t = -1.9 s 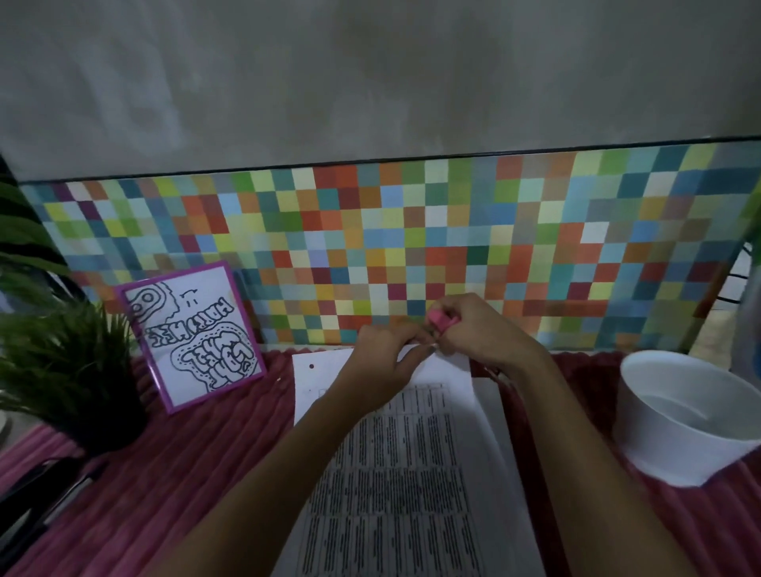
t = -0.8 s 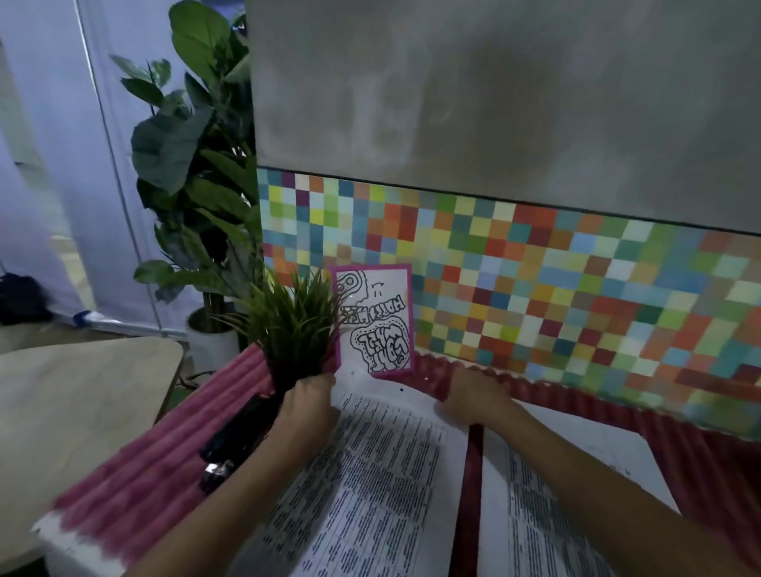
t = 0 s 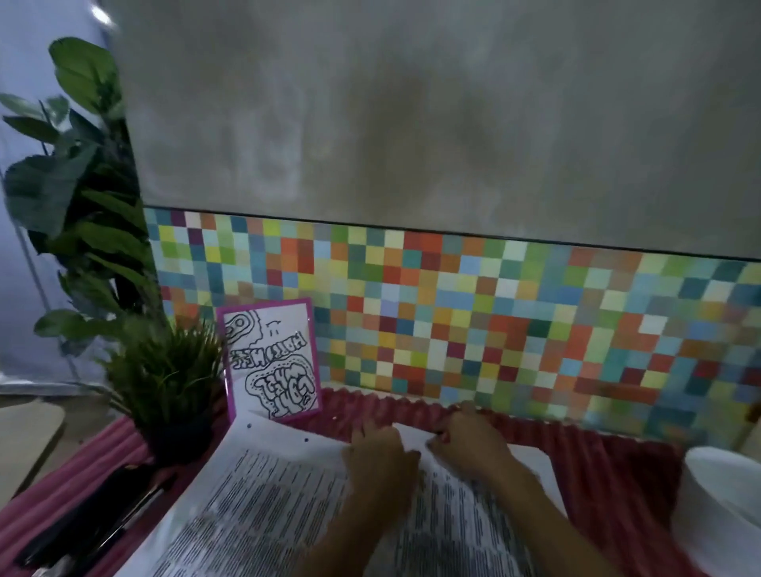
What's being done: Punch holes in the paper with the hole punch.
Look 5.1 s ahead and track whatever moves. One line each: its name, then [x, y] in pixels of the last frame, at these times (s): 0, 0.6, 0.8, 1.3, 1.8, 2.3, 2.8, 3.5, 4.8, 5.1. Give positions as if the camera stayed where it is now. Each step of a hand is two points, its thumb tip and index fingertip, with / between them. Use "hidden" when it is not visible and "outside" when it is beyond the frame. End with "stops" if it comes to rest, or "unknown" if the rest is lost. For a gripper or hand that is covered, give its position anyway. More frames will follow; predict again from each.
pink-handled hole punch: hidden [520, 475] [518, 471] [518, 473] [459, 420] [448, 422] [456, 357] [441, 373] [442, 388] [456, 395]
printed paper sheet: [464, 523] [457, 575] [463, 573] [460, 574] [462, 558] [468, 560] [479, 549] [465, 557] [464, 566] [458, 575]
left hand: [417, 443]/[394, 433] [405, 435]/[408, 442] [406, 434]/[406, 435] [408, 436]/[405, 416] [415, 428]/[400, 415] [403, 425]/[400, 444] [406, 424]/[390, 449] [410, 424]/[414, 444] [401, 417]/[402, 427] [402, 415]/[403, 428]
right hand: [428, 441]/[439, 439] [436, 438]/[434, 432] [435, 433]/[438, 434] [440, 439]/[431, 436] [442, 422]/[441, 428] [429, 417]/[420, 397] [465, 315]/[463, 309] [456, 321]/[441, 330] [454, 356]/[441, 343] [467, 372]/[454, 348]

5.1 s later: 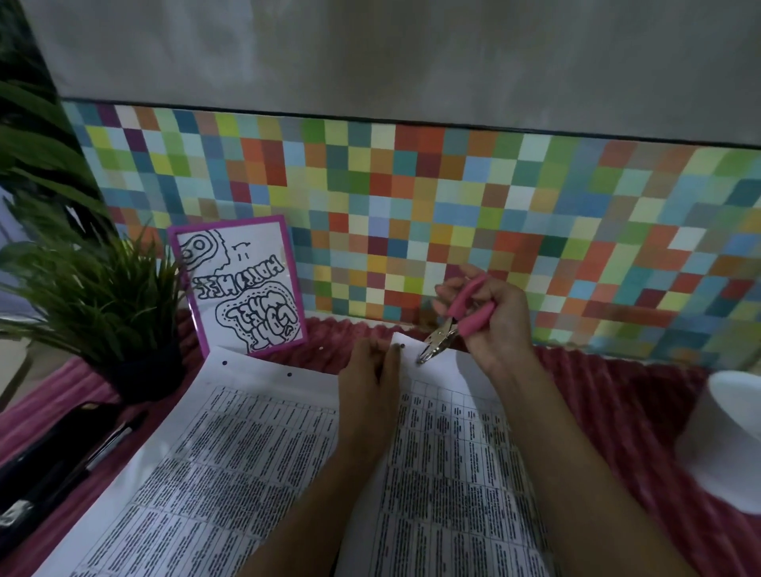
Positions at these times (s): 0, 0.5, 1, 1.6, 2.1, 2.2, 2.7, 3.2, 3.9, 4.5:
pink-handled hole punch: [454, 321] [493, 324] [496, 322] [501, 324] [506, 317] [503, 315] [549, 336] [566, 340] stops
printed paper sheet: [449, 488] [456, 492] [456, 492] [455, 494] [460, 488] [461, 487] [468, 497] [460, 500] [469, 506] [473, 502]
left hand: [394, 345]/[394, 357] [395, 345]/[398, 356] [394, 344]/[395, 358] [399, 344]/[399, 353] [470, 354]/[462, 345] [470, 355]/[459, 348] [466, 353]/[455, 363] [457, 354]/[450, 372] [519, 366]/[505, 370] [521, 369]/[515, 373]
right hand: [468, 296]/[454, 270] [512, 274]/[501, 270] [515, 272]/[503, 269] [516, 271]/[510, 279] [521, 261]/[510, 269] [518, 260]/[506, 258] [573, 288]/[554, 275] [588, 280]/[574, 282] [578, 287]/[566, 286] [583, 285]/[569, 288]

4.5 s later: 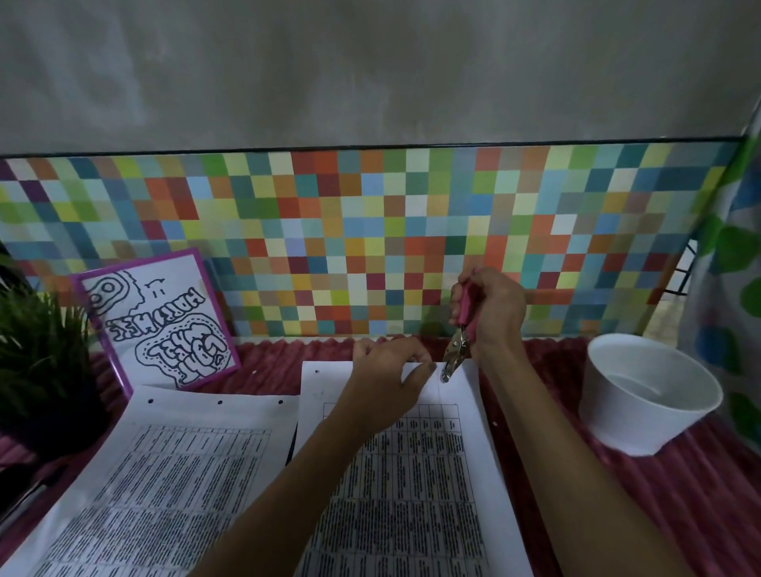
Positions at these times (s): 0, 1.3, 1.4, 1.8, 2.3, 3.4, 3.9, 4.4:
pink-handled hole punch: [463, 331] [478, 313] [470, 308] [516, 255] [603, 183] hidden hidden hidden
printed paper sheet: [398, 494] [396, 477] [392, 465] [389, 384] [387, 305] [154, 546] [171, 553] [136, 526]
left hand: [432, 361]/[428, 366] [423, 330]/[422, 338] [422, 324]/[420, 328] [333, 365]/[329, 358] [301, 379]/[295, 396] outside unknown
right hand: [474, 277]/[459, 282] [444, 337]/[432, 331] [441, 337]/[444, 339] [474, 246]/[463, 250] [540, 109]/[524, 134] [278, 404]/[289, 392] [266, 406]/[279, 393] [360, 346]/[361, 356]

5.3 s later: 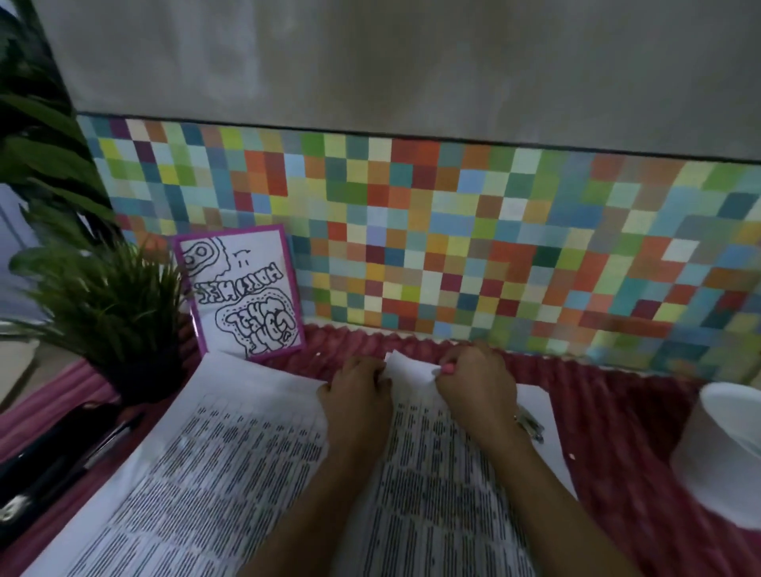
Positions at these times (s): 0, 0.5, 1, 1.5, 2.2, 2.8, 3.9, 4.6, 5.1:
pink-handled hole punch: [521, 416] [527, 416] [528, 416] [531, 424] [458, 352] [449, 340] [457, 309] [448, 318] [454, 324]
printed paper sheet: [446, 494] [444, 503] [444, 497] [445, 486] [449, 475] [452, 479] [446, 475] [445, 487] [442, 487]
left hand: [383, 372]/[386, 368] [380, 369]/[388, 367] [386, 372]/[391, 371] [395, 375]/[394, 353] [392, 363]/[406, 354] [400, 359]/[403, 377] [405, 365]/[409, 373] stops
right hand: [442, 371]/[440, 371] [452, 361]/[459, 371] [454, 373]/[447, 377] [445, 372]/[437, 383] [437, 350]/[438, 355] [432, 337]/[434, 345] [474, 259]/[468, 250] [464, 272]/[457, 267] [477, 271]/[466, 276]

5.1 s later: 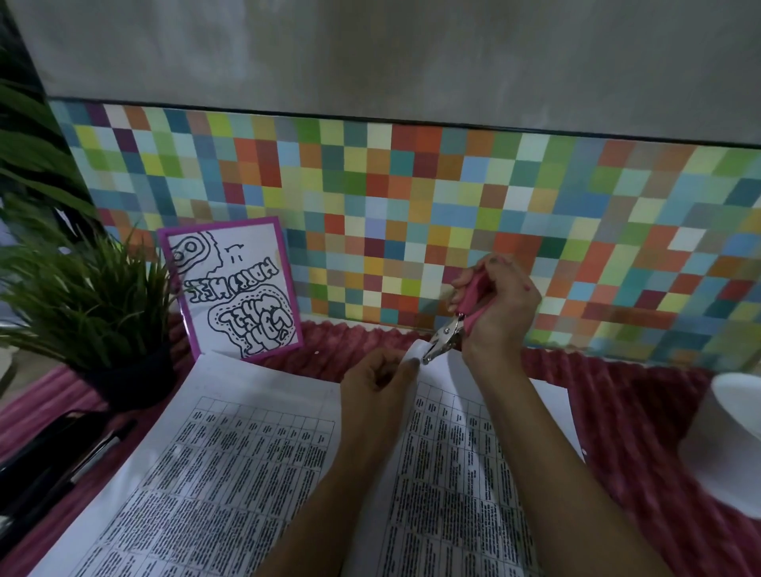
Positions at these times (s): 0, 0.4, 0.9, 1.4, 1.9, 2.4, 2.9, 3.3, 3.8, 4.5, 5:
pink-handled hole punch: [460, 319] [453, 319] [476, 324] [513, 334] [523, 336] [525, 337] [520, 336] [525, 326] [586, 343] [577, 347] [573, 348]
printed paper sheet: [452, 488] [454, 481] [457, 479] [464, 503] [467, 500] [462, 498] [474, 478] [474, 458] [456, 480] [459, 511] [458, 513]
left hand: [413, 361]/[418, 372] [410, 357]/[411, 378] [403, 352]/[401, 378] [407, 355]/[403, 385] [410, 355]/[408, 382] [408, 356]/[405, 383] [498, 365]/[497, 358] [491, 354]/[486, 361] [469, 355]/[462, 363] [528, 364]/[519, 363] [525, 366]/[519, 375]
right hand: [484, 263]/[473, 269] [471, 272]/[461, 262] [491, 296]/[481, 267] [532, 286]/[523, 283] [540, 286]/[530, 285] [547, 290]/[544, 293] [536, 286]/[525, 292] [533, 284]/[528, 267] [604, 286]/[596, 291] [604, 290]/[598, 295] [596, 292]/[580, 292]

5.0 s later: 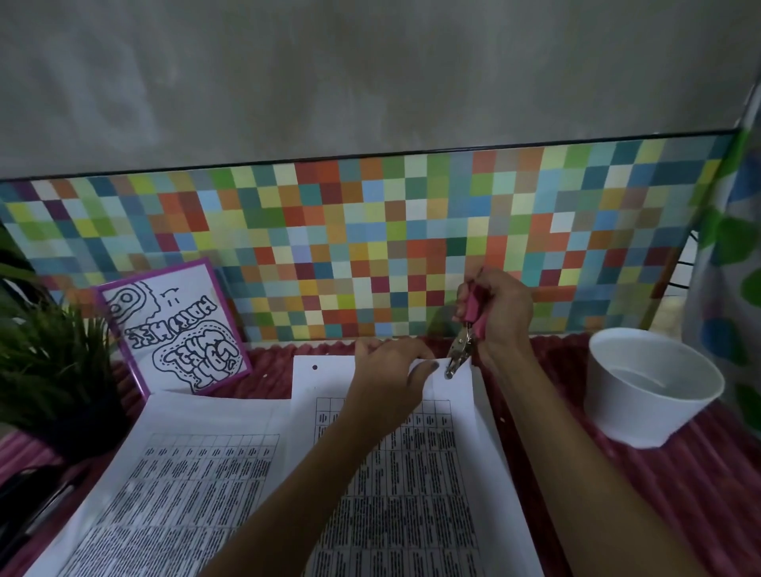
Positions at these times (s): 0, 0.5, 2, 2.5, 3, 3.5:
pink-handled hole punch: [467, 331] [468, 331] [481, 318] [532, 225] [554, 177] [354, 360]
printed paper sheet: [390, 494] [389, 487] [391, 472] [380, 364] [338, 317] outside
left hand: [435, 354]/[433, 363] [437, 357]/[436, 363] [431, 325]/[428, 333] [329, 384]/[313, 368] [293, 392]/[289, 394] outside
right hand: [476, 280]/[465, 282] [478, 279]/[469, 288] [440, 341]/[432, 335] [479, 211]/[476, 231] [469, 95]/[471, 125] [274, 326]/[292, 324]

